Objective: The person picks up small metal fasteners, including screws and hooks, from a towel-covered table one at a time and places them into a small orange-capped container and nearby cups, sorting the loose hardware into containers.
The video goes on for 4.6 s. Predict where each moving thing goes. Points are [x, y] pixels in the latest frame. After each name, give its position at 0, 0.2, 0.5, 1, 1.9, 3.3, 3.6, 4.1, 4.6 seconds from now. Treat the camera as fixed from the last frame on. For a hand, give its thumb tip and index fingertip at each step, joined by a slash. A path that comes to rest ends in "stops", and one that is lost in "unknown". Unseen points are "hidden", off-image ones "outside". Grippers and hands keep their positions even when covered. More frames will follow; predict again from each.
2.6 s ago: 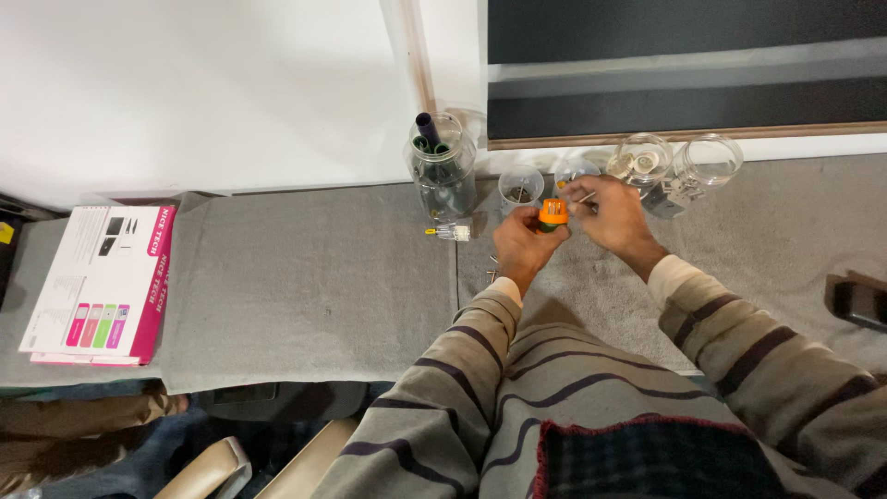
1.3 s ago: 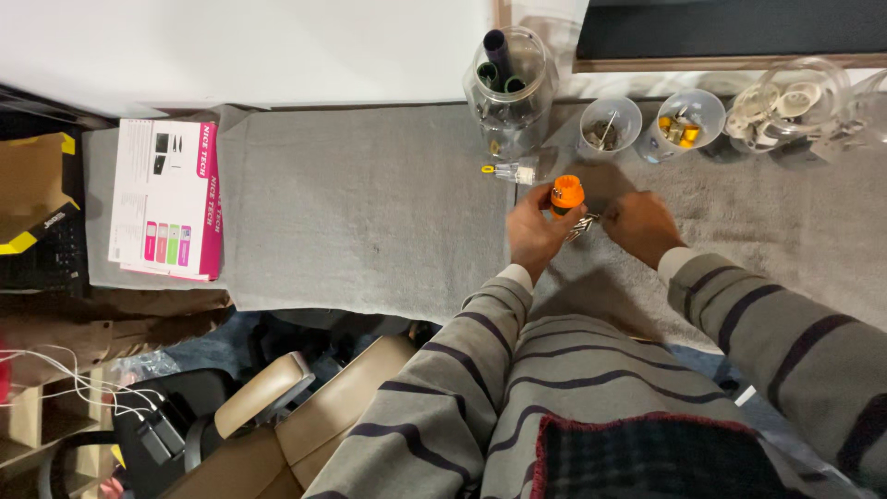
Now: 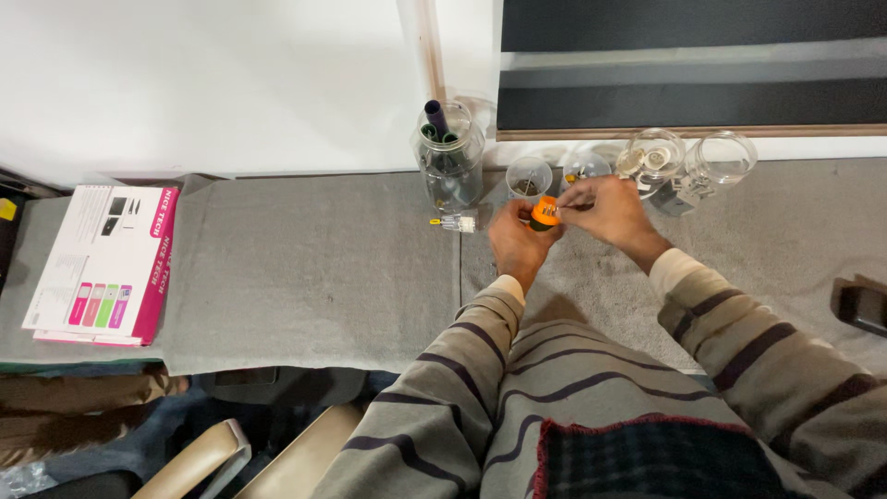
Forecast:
orange and green screwdriver bit holder: [545, 213] [546, 215] [541, 215] [509, 245] [523, 233] [543, 224] [538, 236] [517, 244] [511, 239]
small metal screwdriver bit: hidden hidden hidden hidden [563, 254] [550, 217] [546, 229] hidden hidden
left hand: [563, 228]/[532, 209] [563, 228]/[535, 212] [559, 227]/[537, 211] [522, 254]/[502, 237] [538, 245]/[517, 231] [560, 236]/[536, 220] [555, 251]/[537, 227] [532, 258]/[509, 239] [526, 252]/[507, 235]
right hand: [560, 216]/[561, 202] [564, 214]/[561, 194] [560, 222]/[550, 200] [564, 264]/[562, 255] [560, 257]/[568, 253] [563, 225]/[551, 209] [549, 238]/[548, 224] [538, 280]/[535, 253] [532, 291]/[524, 277]

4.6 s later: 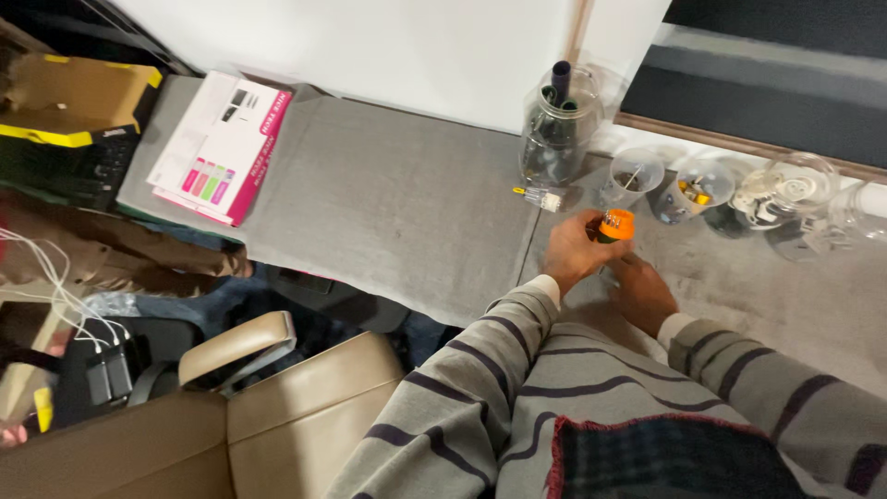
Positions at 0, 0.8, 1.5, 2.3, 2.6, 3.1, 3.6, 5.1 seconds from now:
orange and green screwdriver bit holder: [615, 226] [620, 229] [616, 228] [657, 207] [704, 184] [705, 187] [708, 188] [605, 260]
small metal screwdriver bit: hidden hidden [612, 286] [689, 269] [771, 203] [734, 184] [730, 182] hidden
left hand: [630, 244]/[610, 220] [634, 249]/[612, 224] [630, 247]/[609, 223] [676, 223]/[653, 207] [732, 207]/[702, 184] [726, 207]/[698, 175] [727, 212]/[696, 180] [613, 278]/[600, 248]
right hand: [612, 287]/[609, 270] [619, 290]/[620, 287] [618, 294]/[618, 291] [697, 270]/[701, 266] [788, 202]/[787, 197] [747, 193]/[754, 179] [738, 192]/[747, 177] [613, 293]/[615, 285]

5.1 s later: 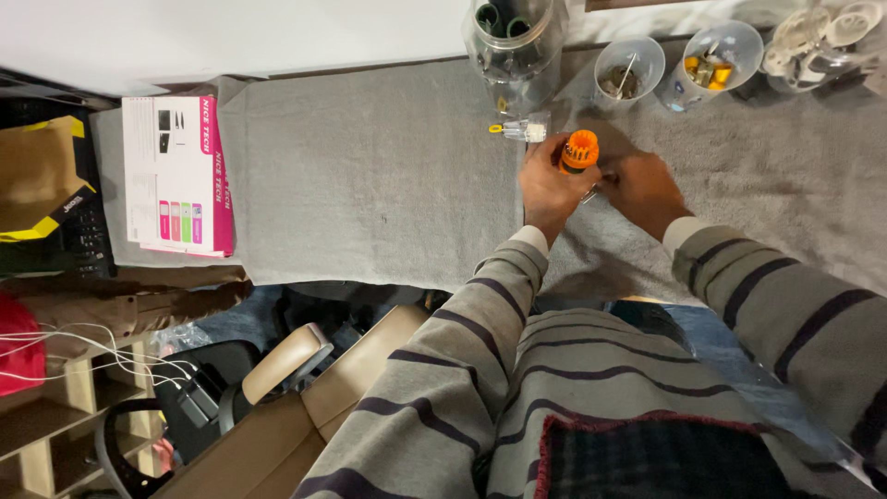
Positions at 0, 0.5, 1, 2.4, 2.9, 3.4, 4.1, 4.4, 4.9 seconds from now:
orange and green screwdriver bit holder: [579, 151] [592, 141] [614, 123] [633, 126] [590, 165] [579, 171] [580, 167] [598, 145] [614, 142]
small metal screwdriver bit: [604, 180] [624, 183] [658, 116] [653, 117] hidden hidden hidden hidden hidden
small metal screwdriver bit: hidden hidden hidden hidden hidden [599, 202] [634, 187] [661, 134] [640, 127]
left hand: [593, 168]/[570, 139] [609, 157]/[580, 123] [634, 145]/[604, 111] [651, 146]/[628, 114] [610, 179]/[578, 153] [599, 182]/[565, 161] [601, 179]/[573, 155] [623, 161]/[587, 134] [637, 160]/[601, 133]
right hand: [600, 184]/[601, 174] [618, 185]/[631, 177] [663, 113]/[667, 96] [655, 136]/[654, 105] [672, 166]/[686, 139] [600, 210]/[602, 202] [625, 195]/[637, 187] [654, 142]/[657, 137] [650, 126]/[658, 115]

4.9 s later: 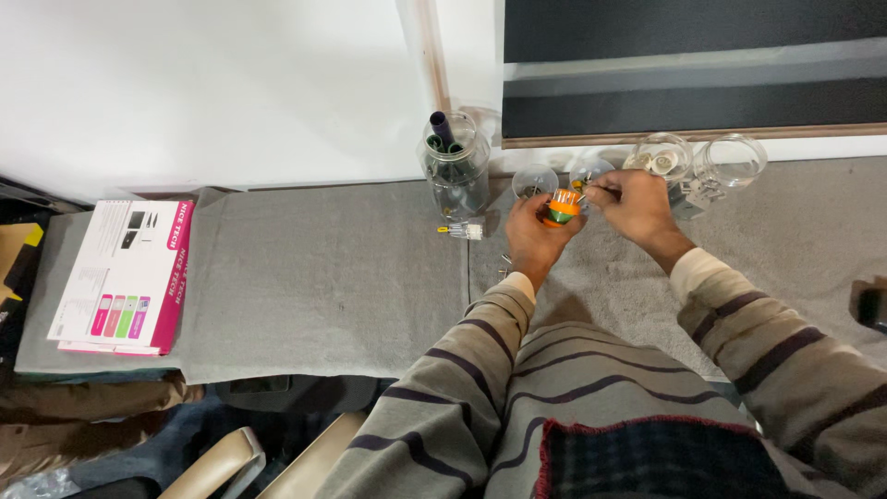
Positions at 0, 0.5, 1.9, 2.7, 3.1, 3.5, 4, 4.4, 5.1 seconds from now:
orange and green screwdriver bit holder: [563, 207] [566, 206] [530, 286] [526, 272] [529, 270] [537, 266] [549, 245] [549, 245] [546, 233]
small metal screwdriver bit: hidden hidden hidden [545, 266] [555, 263] [571, 254] [565, 236] [563, 236] [557, 228]
left hand: [582, 219]/[552, 201] [585, 220]/[555, 199] [544, 295]/[525, 276] [541, 284]/[517, 261] [542, 280]/[524, 260] [552, 279]/[531, 259] [564, 257]/[541, 239] [566, 257]/[541, 234] [563, 241]/[535, 223]
right hand: [588, 192]/[592, 188] [585, 192]/[588, 184] [593, 287]/[590, 284] [549, 263]/[563, 266] [554, 266]/[564, 264] [571, 256]/[574, 251] [569, 236]/[569, 230] [568, 239]/[569, 231] [567, 236]/[563, 222]

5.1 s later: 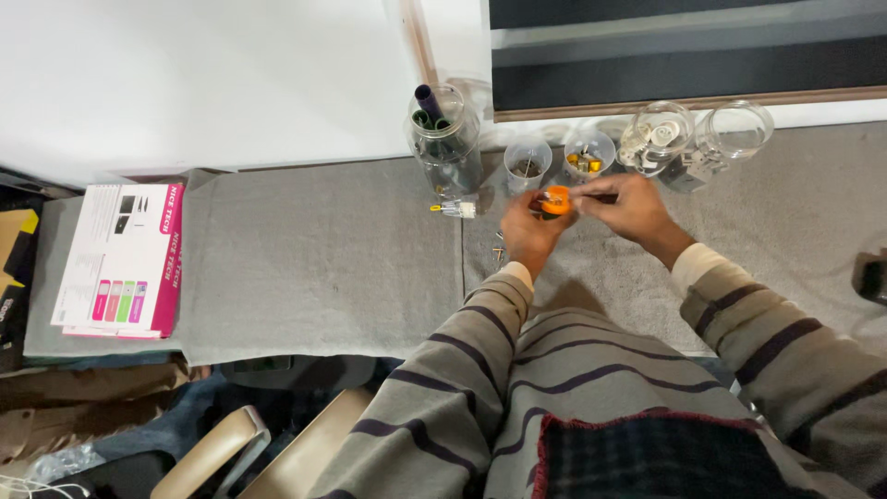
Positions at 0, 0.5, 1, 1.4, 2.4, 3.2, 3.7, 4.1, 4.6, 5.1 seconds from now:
orange and green screwdriver bit holder: [556, 202] [512, 233] [516, 231] [522, 235] [570, 214] [556, 204] [554, 207] [527, 236] stops
small metal screwdriver bit: hidden [539, 237] [546, 217] [593, 210] [587, 207] [568, 196] [564, 201] hidden hidden hidden
left hand: [575, 211]/[544, 192] [527, 239]/[504, 223] [530, 241]/[505, 225] [538, 244]/[512, 227] [586, 238]/[575, 214] [575, 219]/[544, 197] [572, 222]/[546, 203] [543, 246]/[516, 229] stops
right hand: [579, 206]/[575, 190] [560, 246]/[557, 237] [553, 225]/[562, 222] [594, 216]/[594, 206] [593, 212]/[594, 203] [576, 195]/[573, 185] [586, 203]/[578, 189] [577, 246]/[573, 235] [568, 264]/[567, 258] [583, 249]/[591, 238]

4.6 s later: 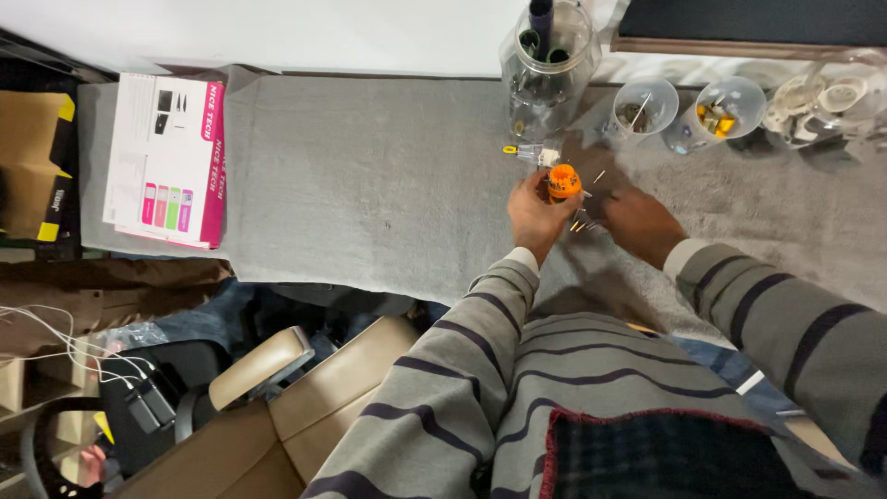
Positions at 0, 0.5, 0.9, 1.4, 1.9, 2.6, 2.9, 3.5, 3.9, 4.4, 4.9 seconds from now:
orange and green screwdriver bit holder: [563, 183] [569, 181] [595, 168] [611, 168] [596, 184] [552, 212] [557, 209] [555, 207] [575, 181] [591, 165] [593, 157]
small metal screwdriver bit: hidden [626, 202] [632, 175] [632, 161] [610, 178] hidden hidden hidden hidden hidden hidden
small metal screwdriver bit: hidden hidden hidden hidden hidden hidden hidden [583, 236] [613, 179] [643, 159] [638, 149]
left hand: [582, 195]/[549, 172] [585, 195]/[556, 172] [613, 185]/[589, 159] [628, 189]/[600, 160] [615, 204]/[585, 177] [565, 227]/[541, 206] [571, 222]/[547, 201] [570, 220]/[548, 199] [593, 196]/[565, 173] [607, 183]/[578, 158] [610, 176]/[581, 148]
right hand: [607, 222]/[607, 215] [626, 206]/[638, 194] [642, 172]/[642, 162] [638, 156]/[645, 143] [647, 186]/[617, 169] [586, 246]/[582, 234] [578, 248]/[580, 238] [582, 242]/[593, 235] [610, 186]/[614, 172] [642, 169]/[649, 157] [646, 148]/[646, 139]

